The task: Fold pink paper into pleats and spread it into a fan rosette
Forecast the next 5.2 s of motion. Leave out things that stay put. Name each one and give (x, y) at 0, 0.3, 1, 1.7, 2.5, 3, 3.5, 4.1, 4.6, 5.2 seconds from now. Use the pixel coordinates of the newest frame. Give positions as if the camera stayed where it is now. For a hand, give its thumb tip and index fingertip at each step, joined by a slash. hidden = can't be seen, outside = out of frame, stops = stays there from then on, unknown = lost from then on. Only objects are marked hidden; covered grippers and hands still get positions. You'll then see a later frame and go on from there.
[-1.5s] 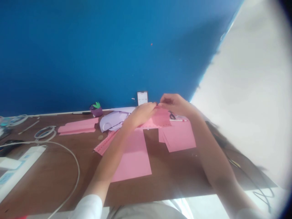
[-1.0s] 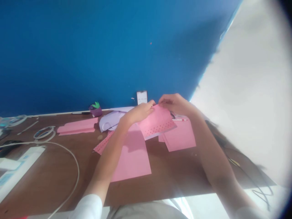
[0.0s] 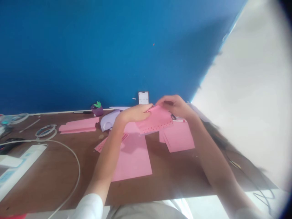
pink paper sheet with red-patterned border: (154, 120) (157, 119) (157, 118) (159, 117) (164, 114) (165, 114) (164, 114) (163, 116) (160, 117) (163, 115)
left hand: (150, 113)/(149, 115) (157, 109)/(151, 113) (159, 106)/(152, 112) (158, 106)/(152, 112) (157, 107)/(150, 113) (157, 108)/(156, 111) (155, 110)/(153, 113) (152, 113)/(148, 116) (156, 108)/(150, 113) (159, 104)/(152, 111)
right hand: (162, 104)/(157, 106) (163, 103)/(158, 105) (163, 102)/(160, 102) (164, 102)/(162, 102) (167, 97)/(166, 98) (167, 96)/(167, 95) (168, 96)/(166, 94) (168, 99)/(166, 96) (164, 100)/(162, 98) (169, 96)/(167, 95)

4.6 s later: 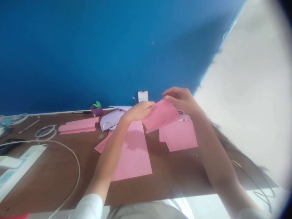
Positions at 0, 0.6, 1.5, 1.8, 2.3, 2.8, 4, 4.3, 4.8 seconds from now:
left hand: (156, 107)/(150, 112) (159, 102)/(152, 110) (159, 105)/(150, 111) (157, 106)/(151, 111) (159, 106)/(157, 108) (156, 100)/(162, 99) (163, 105)/(156, 106) (165, 107)/(156, 107) (164, 106)/(159, 107)
right hand: (164, 98)/(163, 97) (169, 94)/(167, 94) (164, 102)/(159, 102) (165, 100)/(162, 101) (166, 101)/(162, 102) (165, 97)/(163, 96) (164, 96)/(162, 95) (165, 101)/(162, 97) (164, 102)/(161, 99)

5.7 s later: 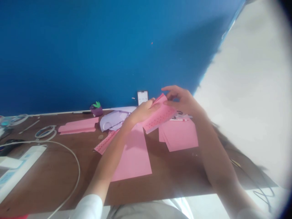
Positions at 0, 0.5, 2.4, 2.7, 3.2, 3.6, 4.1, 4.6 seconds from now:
left hand: (161, 103)/(158, 101) (162, 104)/(158, 108) unknown
right hand: (165, 102)/(161, 91) (164, 99)/(160, 95) (162, 99)/(162, 99) (161, 99)/(161, 100) (161, 98)/(160, 99) (163, 96)/(163, 98) (163, 97)/(163, 99) (164, 96)/(166, 98)

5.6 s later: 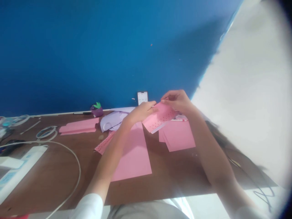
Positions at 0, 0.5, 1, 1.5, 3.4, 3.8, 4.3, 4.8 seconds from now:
pink paper sheet with red-patterned border: (159, 117) (159, 113) (160, 112) (159, 116) (150, 120) (151, 119) stops
left hand: (158, 108)/(153, 111) (156, 108)/(158, 107) (149, 111)/(156, 104) (158, 106)/(152, 112) (140, 117)/(142, 117) (140, 119)/(146, 114) (142, 117)/(144, 117) (142, 116)/(146, 114)
right hand: (161, 101)/(162, 101) (166, 96)/(162, 92) (167, 95)/(164, 91) (162, 100)/(159, 96) (155, 109)/(154, 109) (157, 110)/(155, 112) (157, 111)/(158, 111) (159, 110)/(158, 111)

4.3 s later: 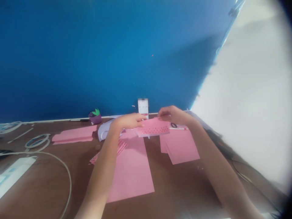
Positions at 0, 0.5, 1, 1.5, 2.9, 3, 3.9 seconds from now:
pink paper sheet with red-patterned border: (153, 127) (154, 127) (151, 127) (152, 126) (157, 121) (157, 121) (157, 116)
left hand: (143, 125)/(145, 125) (144, 124)/(148, 122) (152, 123)/(150, 126) (151, 119)/(149, 122) (158, 112)/(156, 116) (157, 111)/(155, 116) (158, 107)/(159, 111)
right hand: (160, 119)/(160, 119) (161, 118)/(160, 119) (159, 119)/(157, 121) (159, 115)/(153, 116) (161, 111)/(157, 101) (162, 111)/(158, 102) (163, 105)/(161, 103)

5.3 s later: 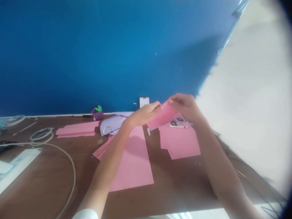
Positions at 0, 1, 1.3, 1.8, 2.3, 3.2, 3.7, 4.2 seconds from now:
left hand: (163, 106)/(160, 113) (162, 105)/(157, 113) (162, 106)/(163, 111) (163, 106)/(168, 104) (162, 112)/(155, 115) (158, 108)/(164, 105) (160, 110)/(164, 103) (158, 107)/(165, 102)

